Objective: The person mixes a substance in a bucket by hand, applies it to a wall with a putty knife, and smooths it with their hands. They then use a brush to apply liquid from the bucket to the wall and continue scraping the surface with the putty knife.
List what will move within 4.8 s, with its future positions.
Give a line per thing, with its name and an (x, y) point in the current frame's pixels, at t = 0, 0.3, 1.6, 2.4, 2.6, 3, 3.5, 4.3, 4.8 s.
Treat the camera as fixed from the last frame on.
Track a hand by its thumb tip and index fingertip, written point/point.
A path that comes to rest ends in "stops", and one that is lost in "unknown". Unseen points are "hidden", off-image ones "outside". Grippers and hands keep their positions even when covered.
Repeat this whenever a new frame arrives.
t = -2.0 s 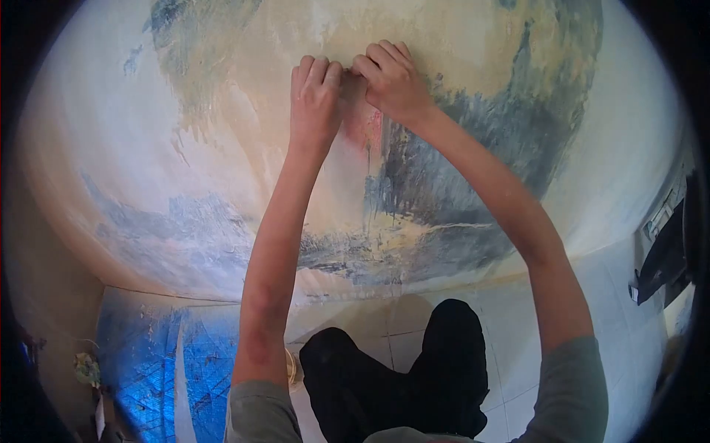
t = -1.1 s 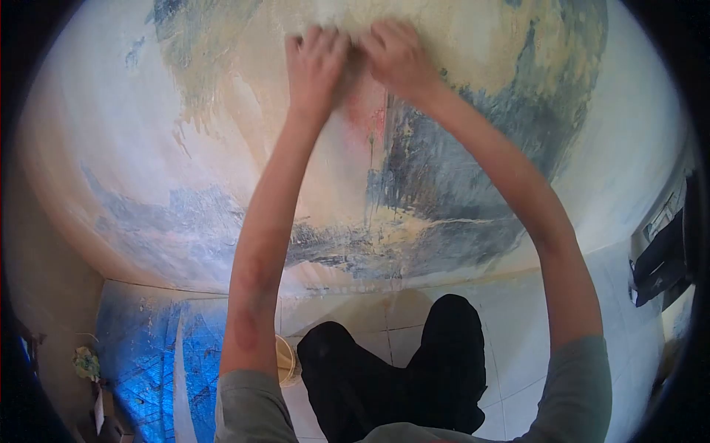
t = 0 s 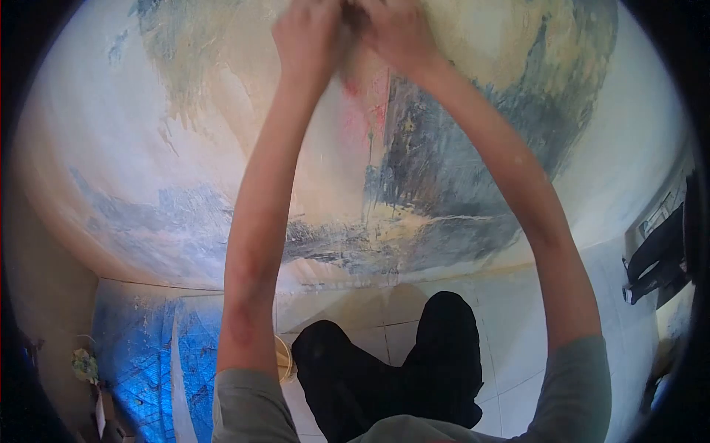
small metal scraper blade: (348, 9) (357, 69) outside (337, 75) (309, 49) (339, 136) (310, 77) (346, 205) (318, 132)
left hand: (341, 24)/(341, 11) (339, 74)/(343, 62) (344, 4)/outside (324, 79)/(332, 65) (304, 64)/(307, 50) (331, 138)/(332, 124) (303, 94)/(302, 82) (338, 208)/(336, 196) (311, 127)/(308, 126)
right hand: (366, 31)/(364, 19) (371, 78)/(366, 66) (365, 6)/outside (355, 73)/(348, 58) (331, 56)/(322, 43) (349, 129)/(344, 120) (326, 92)/(317, 76) (356, 208)/(351, 200) (330, 129)/(331, 126)

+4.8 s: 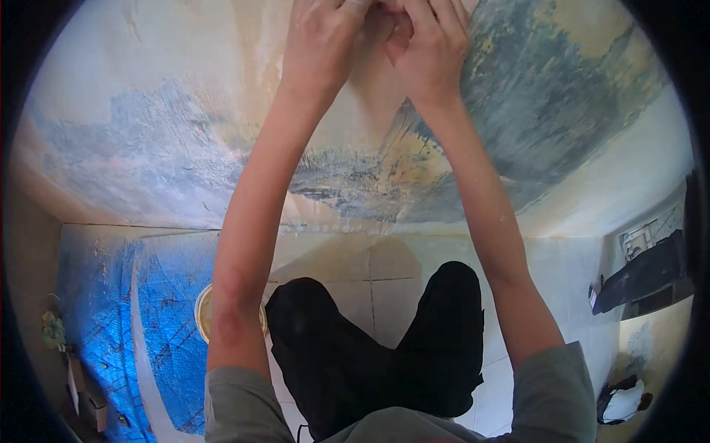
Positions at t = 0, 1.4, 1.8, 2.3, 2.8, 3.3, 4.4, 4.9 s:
small metal scraper blade: (377, 6) (375, 8) (371, 69) (359, 96) (347, 57) outside (363, 64) (370, 61)
left hand: outside (362, 36)/(374, 14) (354, 75)/(356, 60) (345, 109)/(349, 93) (336, 63)/(335, 36) outside (349, 78)/(358, 52) (353, 72)/(359, 53)
right hand: (396, 8)/(403, 1) (386, 22)/(393, 9) (378, 76)/(379, 71) (376, 105)/(374, 96) (357, 49)/(355, 41) outside (374, 67)/(373, 44) (376, 69)/(381, 54)

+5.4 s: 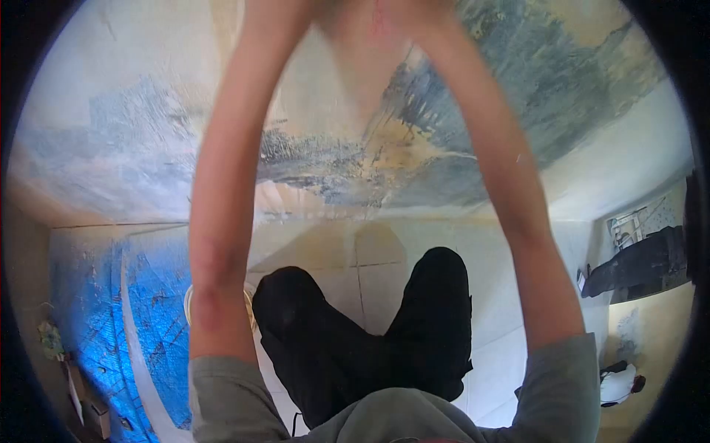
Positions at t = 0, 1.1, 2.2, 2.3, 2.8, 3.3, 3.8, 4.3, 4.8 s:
small metal scraper blade: hidden (298, 194) (246, 236) (229, 257) (225, 324) (227, 312) hidden hidden hidden
left hand: outside (297, 197)/(299, 194) (246, 237)/(247, 229) (232, 256)/(233, 249) (226, 334)/(224, 336) (226, 326)/(225, 321) (232, 323)/(232, 316) (229, 321)/(231, 313) (223, 320)/(224, 313)
right hand: outside (316, 204)/(315, 195) (256, 234)/(254, 232) (239, 253)/(238, 248) (256, 239)/(256, 235) (295, 214)/(293, 212) (292, 237)/(289, 231) (307, 241)/(304, 233) (302, 252)/(298, 243)

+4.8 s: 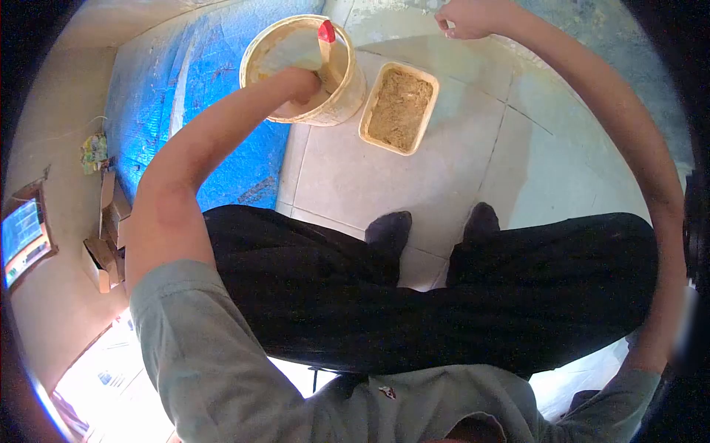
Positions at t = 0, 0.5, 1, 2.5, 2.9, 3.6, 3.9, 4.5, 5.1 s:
small metal scraper blade: hidden (299, 102) (289, 73) (298, 90) (256, 9) hidden hidden hidden hidden
left hand: (298, 106)/(303, 99) (287, 108)/(291, 108) (281, 76)/(292, 75) (293, 91)/(288, 88) (269, 11)/(255, 14) unknown
right hand: (452, 35)/(448, 28) (451, 35)/(452, 29) (382, 10)/(384, 9) (422, 24)/(418, 18) outside unknown

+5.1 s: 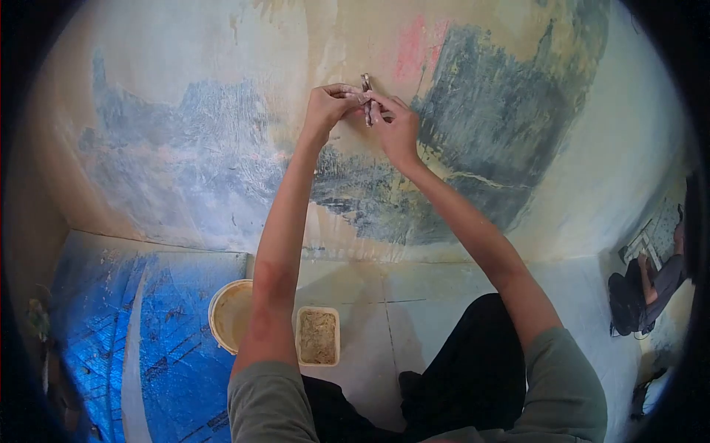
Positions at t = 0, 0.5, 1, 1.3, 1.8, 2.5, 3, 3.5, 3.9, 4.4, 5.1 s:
small metal scraper blade: (367, 99) (372, 102) (361, 93) (372, 88) (396, 46) (387, 54) (378, 83) (410, 70) (407, 74) (383, 134) (384, 99)
left hand: (362, 94)/(362, 93) (371, 88)/(363, 83) (359, 90)/(357, 80) (364, 87)/(358, 73) (365, 87)/(356, 71) (396, 165)/(404, 144) (403, 182)/(413, 164) (373, 177)/(380, 156) (350, 158)/(352, 139) (390, 145)/(382, 140) (393, 109)/(377, 83)
right hand: (374, 105)/(369, 93) (379, 107)/(374, 94) (377, 106)/(371, 93) (379, 108)/(373, 92) (420, 63)/(398, 44) (405, 57)/(387, 51) (397, 72)/(390, 67) (415, 100)/(408, 88) (416, 104)/(402, 90) (392, 152)/(387, 136) (399, 109)/(401, 100)

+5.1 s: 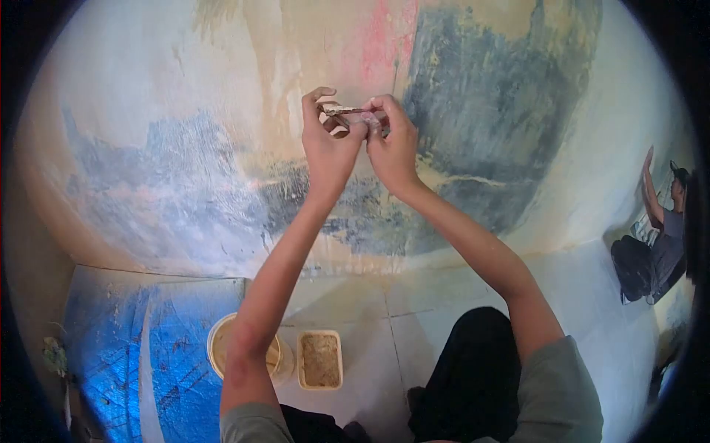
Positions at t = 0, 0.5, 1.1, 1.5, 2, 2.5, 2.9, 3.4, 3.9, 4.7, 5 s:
small metal scraper blade: (348, 111) (362, 34) (377, 47) outside outside outside outside (400, 20) (389, 71) (379, 159) (369, 169)
left hand: (360, 121)/(337, 93) (351, 41)/(341, 36) (359, 46)/(360, 42) outside (339, 6)/outside outside outside (383, 19)/(388, 13) (368, 63)/(378, 54) (368, 155)/(358, 150) (366, 170)/(366, 176)
right hand: (370, 119)/(370, 108) (378, 32)/(386, 20) (397, 51)/(396, 45) outside outside (395, 0)/outside outside (409, 23)/(411, 20) (400, 71)/(400, 64) (392, 166)/(400, 165) (384, 175)/(393, 172)

